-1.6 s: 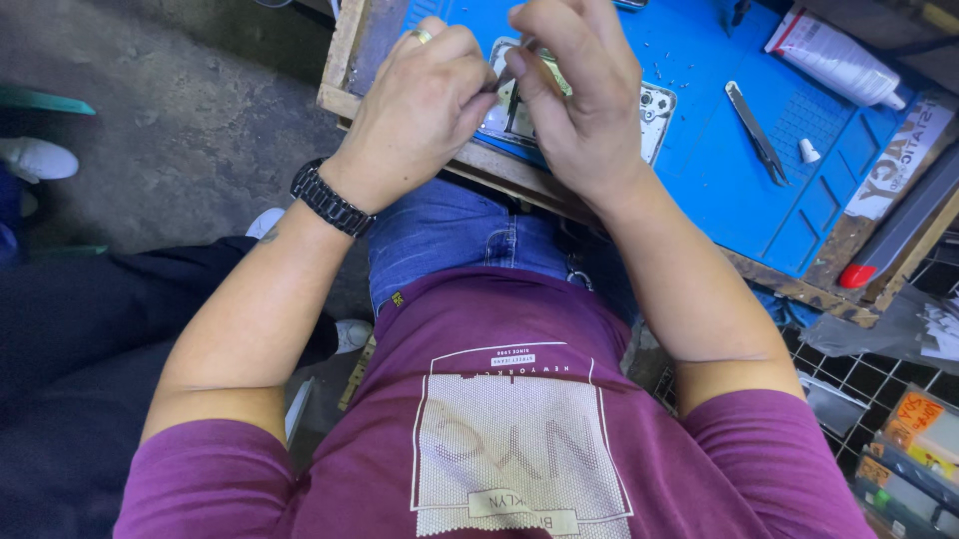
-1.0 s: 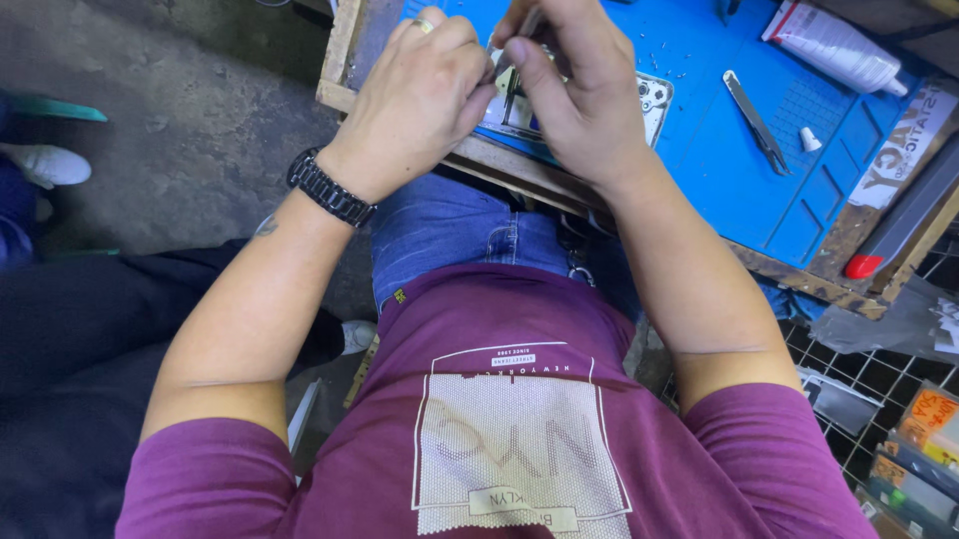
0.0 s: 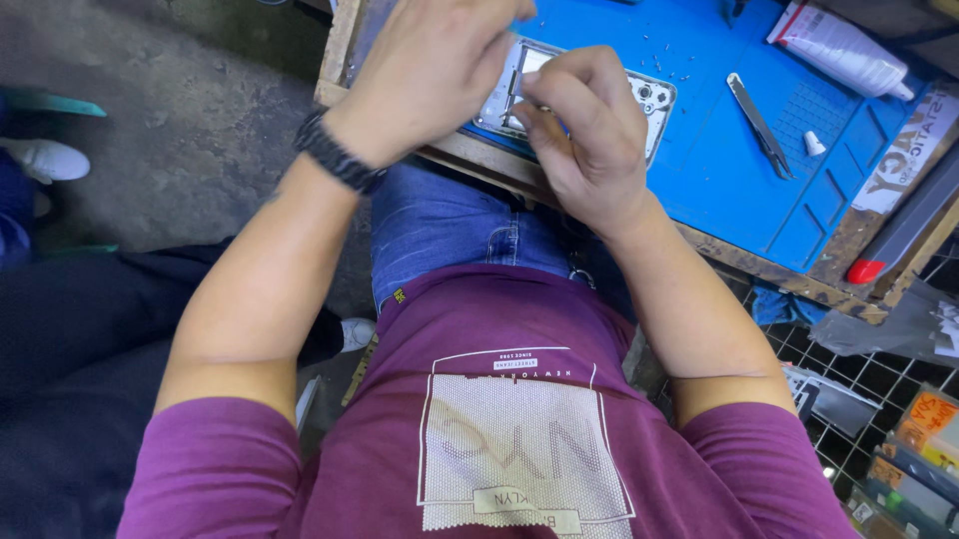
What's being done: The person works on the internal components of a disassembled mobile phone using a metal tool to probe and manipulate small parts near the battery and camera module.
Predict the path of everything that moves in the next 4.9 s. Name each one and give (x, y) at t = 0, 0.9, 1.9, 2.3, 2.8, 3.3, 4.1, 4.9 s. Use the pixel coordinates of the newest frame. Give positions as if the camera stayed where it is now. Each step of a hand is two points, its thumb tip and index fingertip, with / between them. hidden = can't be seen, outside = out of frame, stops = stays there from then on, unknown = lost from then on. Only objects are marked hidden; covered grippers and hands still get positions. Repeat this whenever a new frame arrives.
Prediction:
slim pointed metal tool: (527, 105) (520, 88) (527, 87) (537, 94) (693, 63) (690, 66) (667, 65) (666, 65)
left hand: (506, 45)/(518, 23) (503, 123)/(496, 107) (507, 123)/(504, 105) (501, 123)/(505, 108) (497, 120)/(483, 120) (500, 125)/(482, 122) (496, 131)/(477, 135) (495, 122)/(490, 114)
right hand: (520, 107)/(530, 73) (518, 90)/(518, 46) (523, 95)/(532, 51) (527, 109)/(530, 73) (686, 65)/(772, 27) (684, 60)/(760, 31) (655, 67)/(735, 24) (654, 66)/(740, 26)

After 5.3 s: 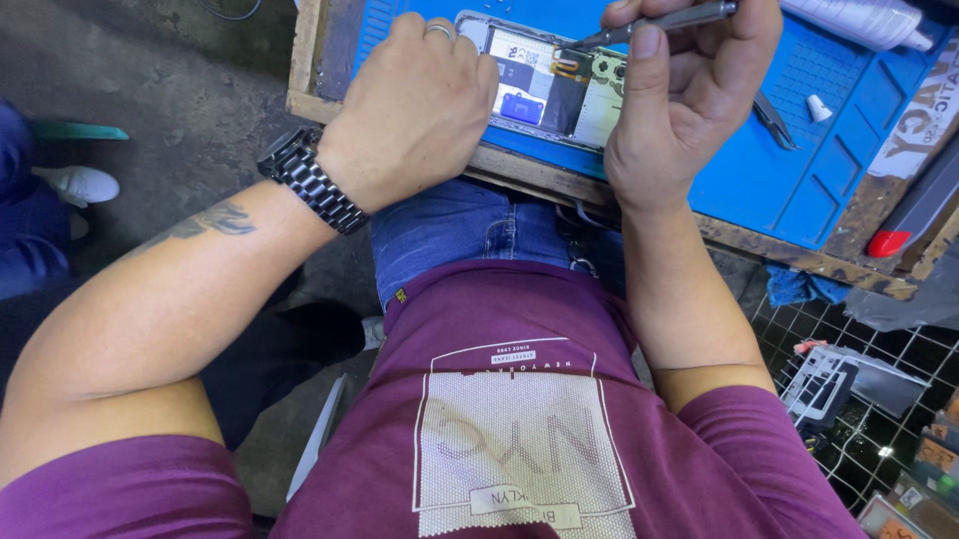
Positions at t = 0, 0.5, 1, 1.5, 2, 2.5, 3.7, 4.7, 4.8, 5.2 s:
opened white smartphone: (541, 84) (541, 84) (541, 84) (541, 84) (541, 84) (555, 50) (551, 59) stops
slim pointed metal tool: (649, 27) (640, 27) (588, 43) (515, 52) (490, 64) (489, 40) hidden hidden hidden hidden
small teal part: hidden hidden hidden hidden (469, 83) hidden (434, 89) (461, 108) (463, 110) (473, 117)
left hand: (472, 99)/(460, 87) (481, 14)/(470, 20) unknown
right hand: (636, 28)/outside (630, 27)/outside (582, 48)/outside (512, 61)/(533, 2) (483, 67)/(478, 16) (481, 63)/(483, 15) (448, 108)/(429, 69) (452, 104)/(436, 62) (454, 99)/(438, 58) (464, 96)/(446, 51)

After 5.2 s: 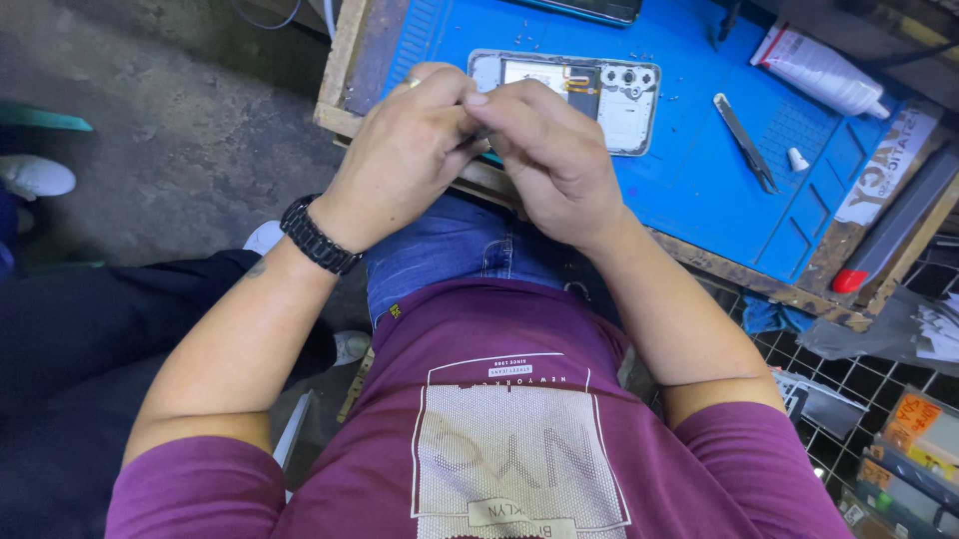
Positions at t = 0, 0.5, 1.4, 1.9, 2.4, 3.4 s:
opened white smartphone: (562, 102) (562, 102) (562, 102) (562, 102) (562, 102) (587, 133)
slim pointed metal tool: hidden (487, 133) (530, 124) (759, 121) (757, 178) hidden
small teal part: (489, 154) hidden hidden (475, 122) hidden hidden
left hand: (484, 149)/(478, 129) (477, 149)/(480, 123) (484, 152)/(475, 142) (490, 121)/(477, 122) (480, 75)/(478, 43) (500, 170)/(531, 108)
right hand: (485, 137)/(477, 100) (491, 137)/(481, 100) (539, 126)/(556, 80) (754, 121)/(842, 89) (748, 178)/(806, 136) (647, 159)/(694, 101)

